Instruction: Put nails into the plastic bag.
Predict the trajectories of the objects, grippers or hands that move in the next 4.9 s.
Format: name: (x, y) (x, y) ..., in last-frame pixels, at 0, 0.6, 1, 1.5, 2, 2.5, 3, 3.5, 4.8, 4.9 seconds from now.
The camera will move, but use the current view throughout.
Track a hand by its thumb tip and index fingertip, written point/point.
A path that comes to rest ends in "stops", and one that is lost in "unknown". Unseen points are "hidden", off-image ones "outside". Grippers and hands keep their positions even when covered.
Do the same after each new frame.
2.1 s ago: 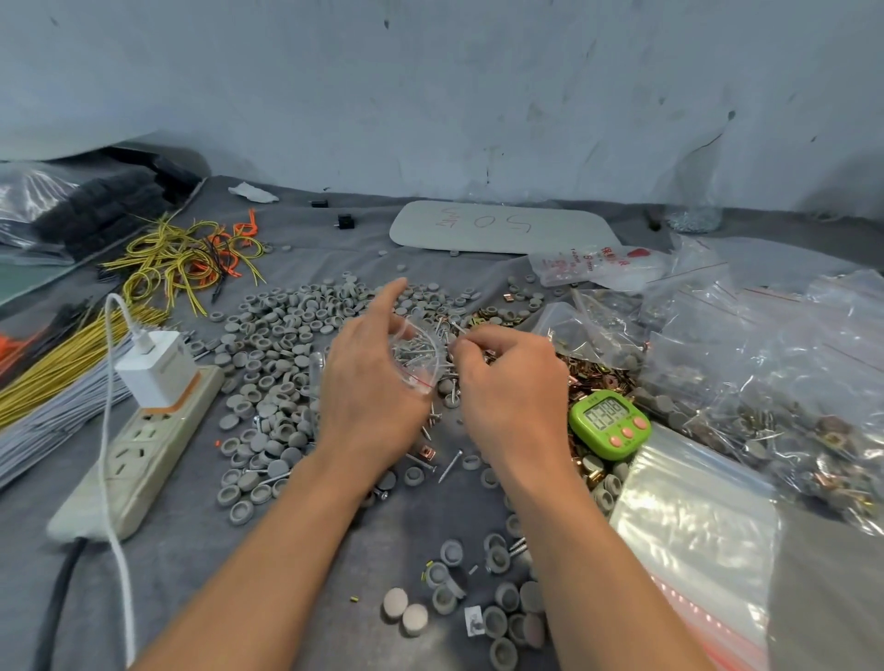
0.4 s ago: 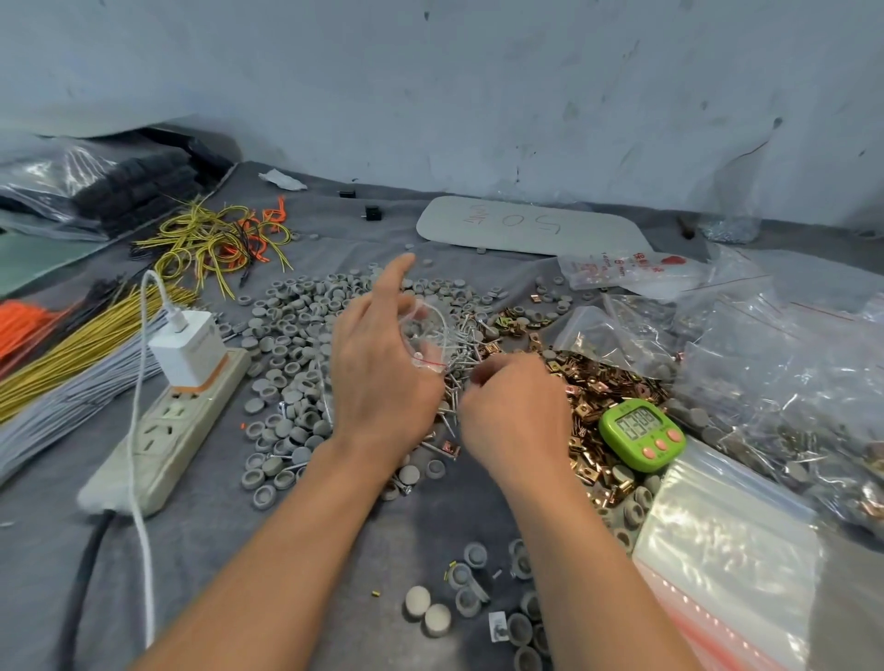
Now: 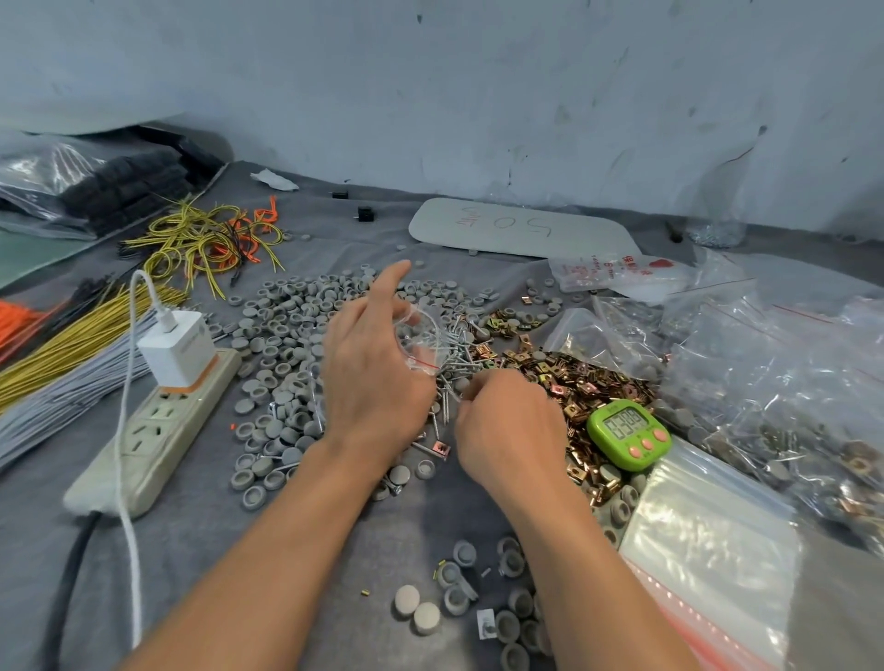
small clear zip bag: (418, 340) (451, 368) (413, 341) (422, 345) (419, 348) (443, 341) (397, 329) (370, 313) (435, 362) (434, 366)
left hand: (416, 347)/(399, 263) (453, 376)/(474, 284) (417, 352)/(386, 260) (418, 358)/(399, 266) (415, 362)/(399, 269) (455, 352)/(444, 267) (405, 324)/(367, 248) (372, 328)/(331, 242) (442, 383)/(453, 278) (442, 384)/(455, 281)
right hand: (467, 412)/(461, 407) (449, 361)/(439, 366) (470, 386)/(463, 373) (438, 414)/(448, 409) (458, 391)/(462, 397) (434, 355)/(422, 354) (454, 337)/(431, 340) (384, 438)/(385, 413) (433, 355)/(419, 353) (429, 355)/(421, 353)

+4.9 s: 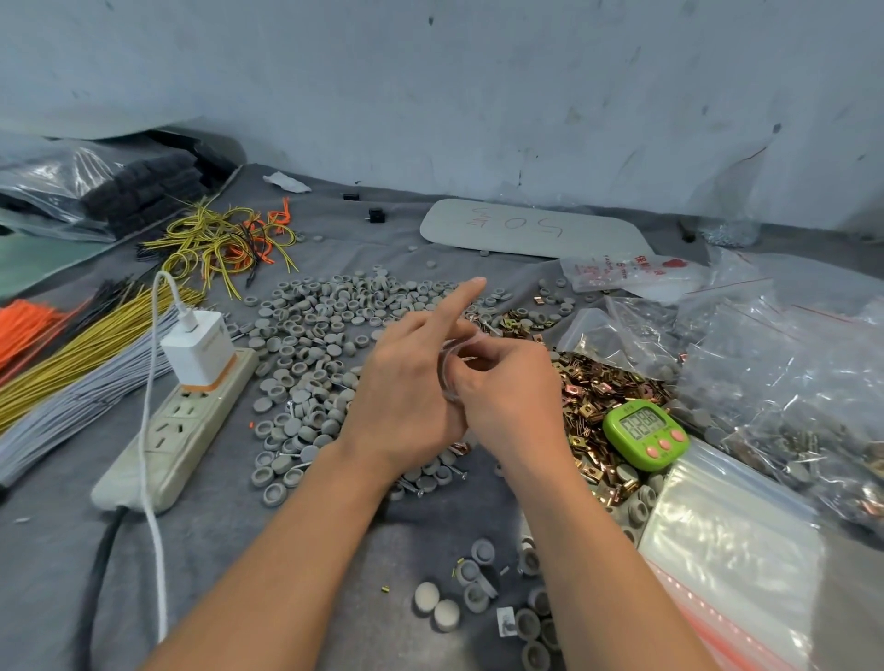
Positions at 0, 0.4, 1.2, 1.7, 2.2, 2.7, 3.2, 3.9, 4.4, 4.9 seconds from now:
small clear zip bag: (450, 365) (444, 367) (366, 309) (440, 361) (406, 323) (450, 355) (447, 358) (416, 333) (451, 365) (407, 326)
left hand: (458, 383)/(472, 281) (451, 383)/(471, 313) (379, 311)/(340, 272) (462, 358)/(456, 320) (438, 333)/(405, 287) (454, 364)/(448, 314) (461, 361)/(453, 320) (437, 338)/(410, 298) (466, 359)/(463, 328) (426, 333)/(399, 297)
right hand: (445, 355)/(437, 353) (438, 355)/(427, 367) (413, 445)/(401, 448) (443, 349)/(442, 335) (428, 442)/(429, 431) (480, 365)/(473, 346) (470, 352)/(459, 343) (462, 385)/(446, 402) (451, 357)/(439, 357) (453, 428)/(442, 425)

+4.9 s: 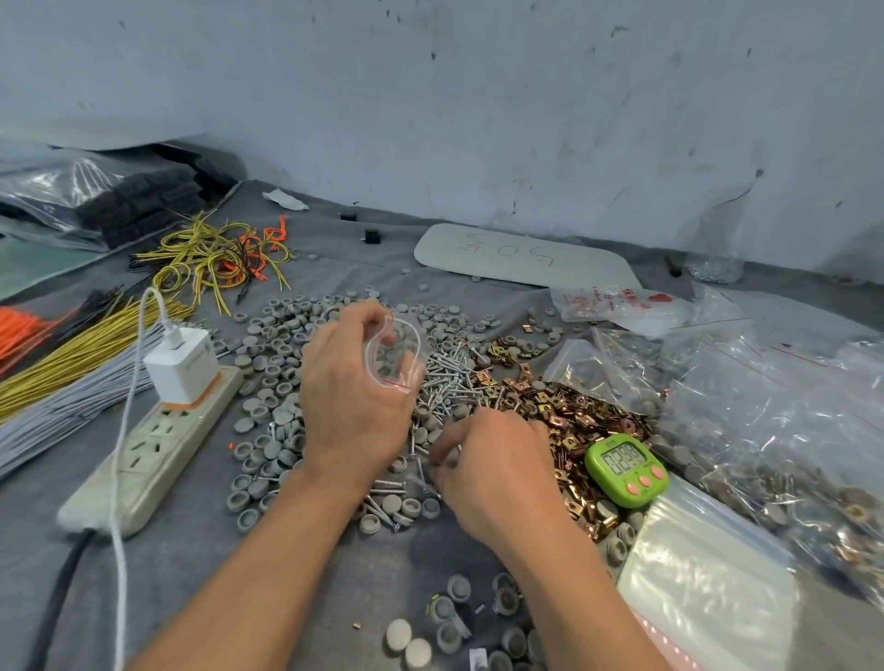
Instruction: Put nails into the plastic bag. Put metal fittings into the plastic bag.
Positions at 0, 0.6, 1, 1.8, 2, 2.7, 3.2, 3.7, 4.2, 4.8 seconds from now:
small clear zip bag: (394, 353) (419, 372) (435, 389) (435, 382) (436, 382) (443, 396) (371, 354) (414, 388) (390, 349) (357, 337)
left hand: (413, 360)/(387, 323) (430, 378)/(414, 336) (445, 391)/(448, 355) (440, 386)/(432, 346) (437, 388)/(433, 347) (461, 390)/(454, 357) (376, 306)/(388, 294) (409, 322)/(450, 326) (444, 351)/(421, 315) (396, 381)/(371, 306)
right hand: (436, 457)/(425, 453) (448, 422)/(450, 427) (432, 390)/(418, 380) (475, 480)/(485, 496) (464, 474)/(484, 498) (460, 363)/(445, 369) (494, 402)/(488, 393) (459, 474)/(466, 460) (580, 479)/(547, 439) (551, 496)/(540, 497)

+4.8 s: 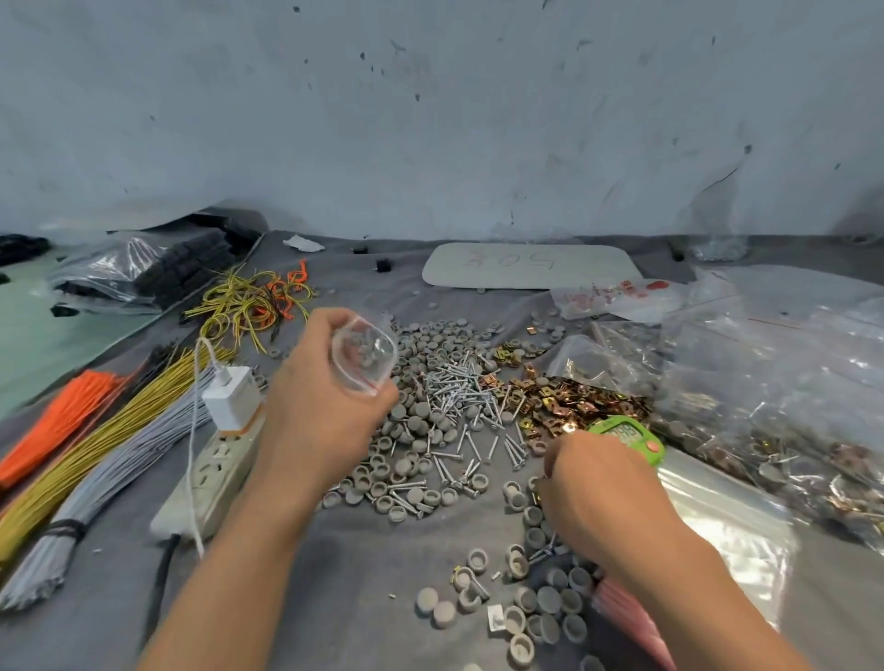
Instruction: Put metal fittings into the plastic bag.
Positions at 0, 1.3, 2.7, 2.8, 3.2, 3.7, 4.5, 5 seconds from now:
small clear zip bag: (363, 357) (452, 455) (482, 498) stops
left hand: (402, 390)/(373, 331) (447, 493)/(455, 377) (510, 450)/(519, 428) (514, 450)/(518, 425) (514, 455)/(511, 433) (512, 449)/(517, 430) (512, 448)/(521, 419) (526, 444)/(518, 434)
right hand: (554, 476)/(546, 479) (518, 515)/(500, 514) (513, 454)/(510, 433) (509, 456)/(512, 432) (507, 454)/(508, 434) (513, 466)/(510, 435) (513, 441)/(512, 423) (521, 447)/(510, 443)

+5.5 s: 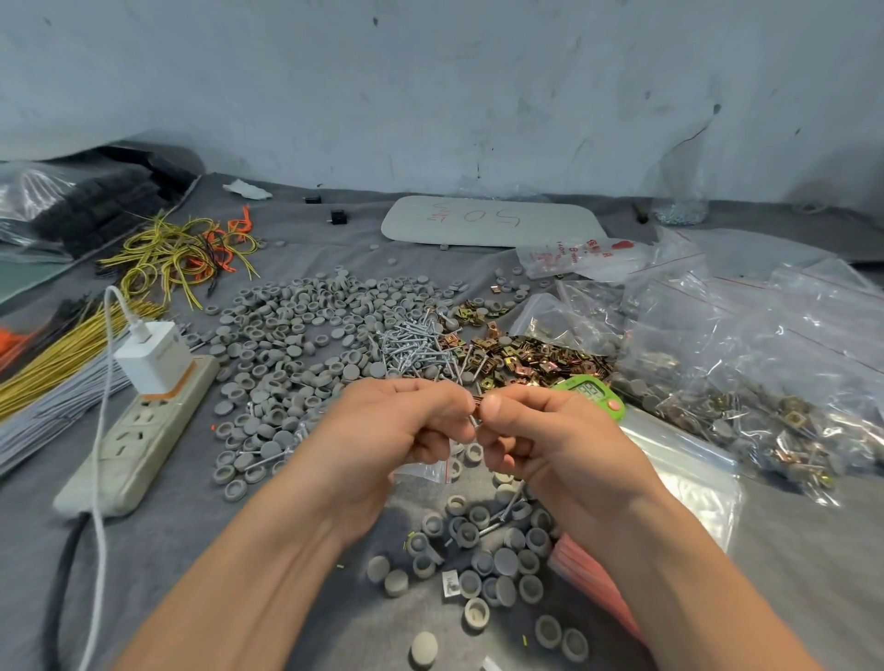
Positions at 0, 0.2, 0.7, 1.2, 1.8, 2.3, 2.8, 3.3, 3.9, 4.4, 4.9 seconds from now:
small clear zip bag: (425, 470) (425, 470) (425, 470) (434, 434) (412, 401) (255, 286) (319, 317) (416, 365) (436, 388) (397, 363) (251, 290)
brass metal fitting: (477, 410) (490, 399) (484, 385) hidden hidden hidden hidden hidden hidden hidden hidden
brass metal fitting: hidden hidden hidden hidden hidden hidden hidden hidden (485, 387) (435, 347) hidden
left hand: (468, 420)/(475, 427) (485, 405)/(490, 417) (482, 390)/(475, 385) (411, 450)/(440, 348) (443, 439)/(443, 373) (324, 294)/(290, 259) (370, 332)/(332, 291) (434, 402)/(418, 348) (443, 432)/(440, 388) (430, 408)/(433, 365) (309, 322)/(289, 282)
right hand: (478, 416)/(472, 421) (462, 447)/(474, 388) (477, 401)/(482, 385) (480, 408)/(481, 398) (447, 410)/(426, 388) (546, 389)/(516, 380) (486, 427)/(498, 437) (477, 442)/(492, 455) (474, 405)/(476, 385) (449, 345)/(430, 350) (418, 419)/(401, 425)

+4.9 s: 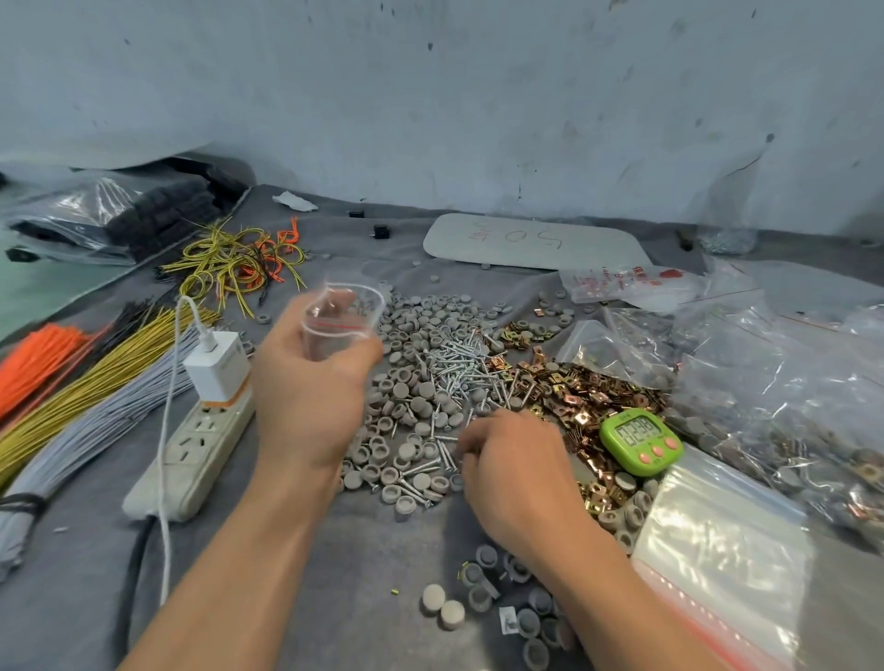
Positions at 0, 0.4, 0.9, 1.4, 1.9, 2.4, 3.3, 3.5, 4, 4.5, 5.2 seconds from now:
small clear zip bag: (343, 317) (446, 386) (443, 388) (441, 390) (449, 395) (461, 407) (424, 333) (484, 389) (475, 380) (476, 381) (484, 392)
left hand: (374, 342)/(359, 303) (439, 399)/(442, 347) (430, 398)/(436, 340) (432, 401)/(442, 347) (438, 405)/(446, 354) (465, 422)/(471, 353) (457, 348)/(441, 297) (488, 404)/(487, 341) (475, 392)/(473, 346) (479, 393)/(475, 344) (484, 398)/(483, 356)
right hand: (469, 443)/(451, 448) (458, 459)/(465, 455) (503, 459)/(494, 466) (529, 430)/(515, 440) (514, 446)/(514, 445) (506, 395)/(501, 401) (574, 418)/(565, 415) (565, 430)/(545, 422) (576, 393)/(563, 402) (576, 412)/(559, 377) (556, 385)/(528, 379)

